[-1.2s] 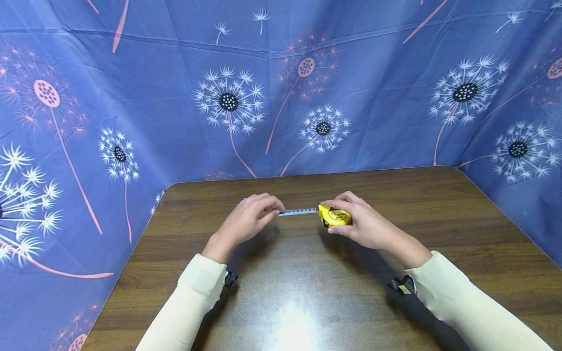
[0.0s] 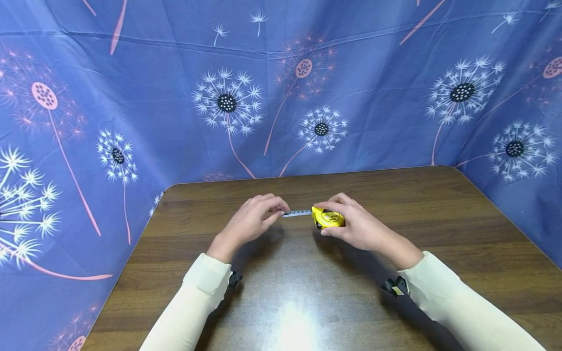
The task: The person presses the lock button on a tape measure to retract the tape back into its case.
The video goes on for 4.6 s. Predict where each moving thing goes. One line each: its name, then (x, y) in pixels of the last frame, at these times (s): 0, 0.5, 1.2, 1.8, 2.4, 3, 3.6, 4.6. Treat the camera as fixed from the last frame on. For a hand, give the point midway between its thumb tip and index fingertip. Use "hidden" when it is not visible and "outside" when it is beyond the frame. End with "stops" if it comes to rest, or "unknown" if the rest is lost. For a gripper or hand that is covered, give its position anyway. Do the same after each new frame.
yellow tape measure: (328, 218) (326, 219) (322, 220) (321, 221) stops
left hand: (290, 214) (293, 214) (295, 215) (296, 215) (298, 215) stops
right hand: (324, 220) (322, 221) (317, 222) (316, 223) stops

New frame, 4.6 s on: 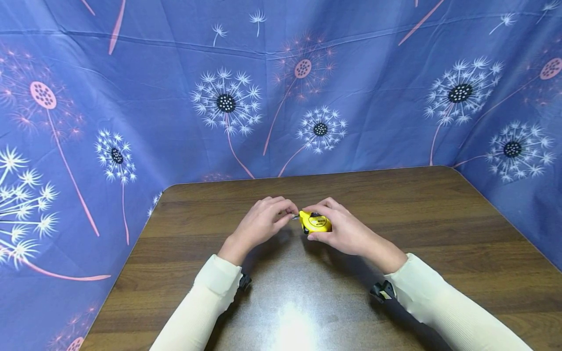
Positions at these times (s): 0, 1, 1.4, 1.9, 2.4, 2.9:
yellow tape measure: (316, 222) (320, 224) (328, 224) (350, 223) (371, 223) (388, 225)
left hand: (300, 217) (298, 217) (292, 219) (279, 222) (267, 219) (261, 220)
right hand: (311, 225) (316, 226) (324, 226) (346, 224) (367, 223) (386, 225)

